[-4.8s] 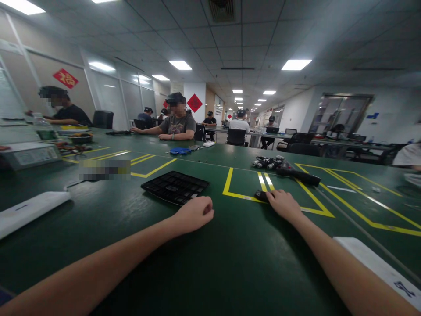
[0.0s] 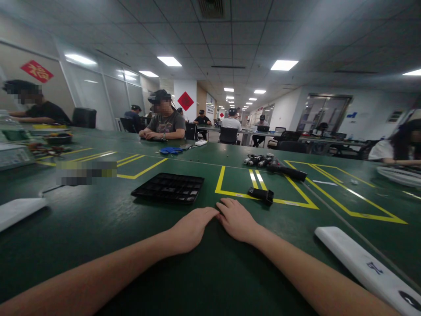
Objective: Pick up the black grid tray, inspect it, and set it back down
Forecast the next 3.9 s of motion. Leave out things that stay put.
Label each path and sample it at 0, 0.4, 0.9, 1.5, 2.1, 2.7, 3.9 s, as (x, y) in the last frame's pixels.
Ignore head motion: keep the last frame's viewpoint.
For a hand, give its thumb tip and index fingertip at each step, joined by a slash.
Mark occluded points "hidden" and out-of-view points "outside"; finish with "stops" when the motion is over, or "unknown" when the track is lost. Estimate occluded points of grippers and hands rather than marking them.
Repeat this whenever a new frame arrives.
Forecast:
black grid tray: (169, 187) (169, 187) (169, 187) (169, 187) (169, 188) (216, 202) (221, 215)
left hand: (207, 224)/(221, 217) (209, 221)/(207, 218) (209, 213)/(210, 208) (179, 178)/(179, 182) (178, 189)/(165, 193) (207, 201)/(200, 204) (188, 194)/(189, 195)
right hand: (216, 216)/(215, 206) (251, 191)/(251, 186) (254, 192)/(257, 190) (254, 192)/(256, 190) (251, 195)/(254, 190) (218, 210)/(213, 202) (218, 223)/(207, 202)

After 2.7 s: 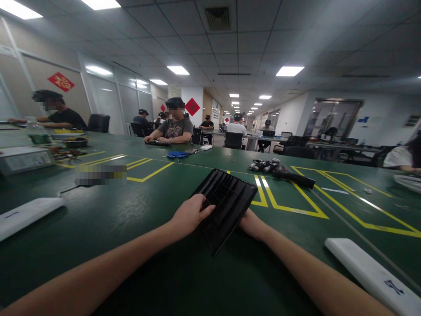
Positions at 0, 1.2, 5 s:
black grid tray: (222, 206) (228, 220) hidden
left hand: (213, 206)/(206, 207) (196, 197)/(196, 199) unknown
right hand: (225, 215)/(219, 206) (224, 228)/(214, 206) (267, 198)/(271, 184)

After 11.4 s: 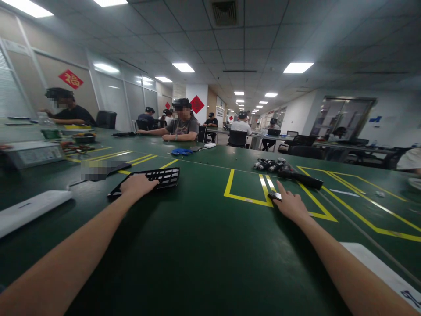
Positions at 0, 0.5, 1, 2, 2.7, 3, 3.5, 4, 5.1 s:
black grid tray: (147, 182) (149, 183) (149, 183) (147, 182) (223, 202) (225, 208) (231, 218) stops
left hand: (160, 180)/(146, 185) (197, 205)/(210, 200) (207, 202)/(202, 199) (155, 185)/(144, 187) (214, 203)/(206, 204) (215, 209)/(209, 207) (217, 218)/(211, 210) (209, 197)/(201, 206) (213, 209)/(206, 219)
right hand: (275, 198)/(279, 182) (234, 207)/(236, 190) (261, 194)/(262, 184) (276, 197)/(281, 196) (228, 217)/(221, 206) (230, 217)/(223, 208) (227, 229)/(216, 206) unknown

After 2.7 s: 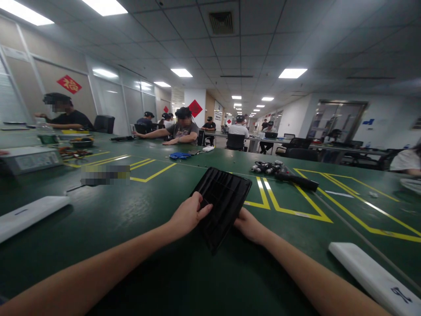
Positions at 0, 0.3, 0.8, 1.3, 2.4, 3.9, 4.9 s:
black grid tray: (220, 204) (221, 209) (227, 219) (225, 219) (225, 218) (180, 179) (164, 189)
small black handle grip: hidden hidden hidden hidden hidden (255, 195) (267, 201)
left hand: (211, 205)/(204, 206) (212, 211)/(206, 209) (215, 220)/(209, 213) (206, 200)/(200, 209) (210, 211)/(204, 221) (182, 184)/(172, 186) (207, 210)/(212, 201)
right hand: (225, 219)/(219, 208) (227, 219)/(220, 210) (223, 230)/(214, 208) unknown

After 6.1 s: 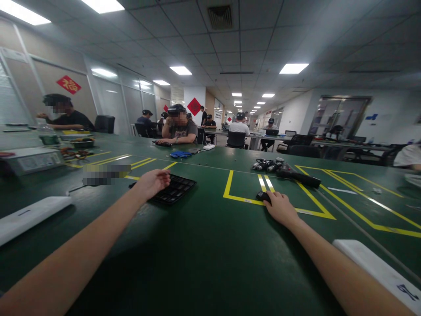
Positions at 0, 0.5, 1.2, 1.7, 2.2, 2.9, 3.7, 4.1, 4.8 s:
black grid tray: (166, 187) (187, 195) (222, 207) (228, 216) stops
right hand: (265, 199)/(266, 193) (265, 199)/(265, 192) (226, 221)/(221, 205) (225, 226)/(216, 207) (222, 225)/(213, 207) stops

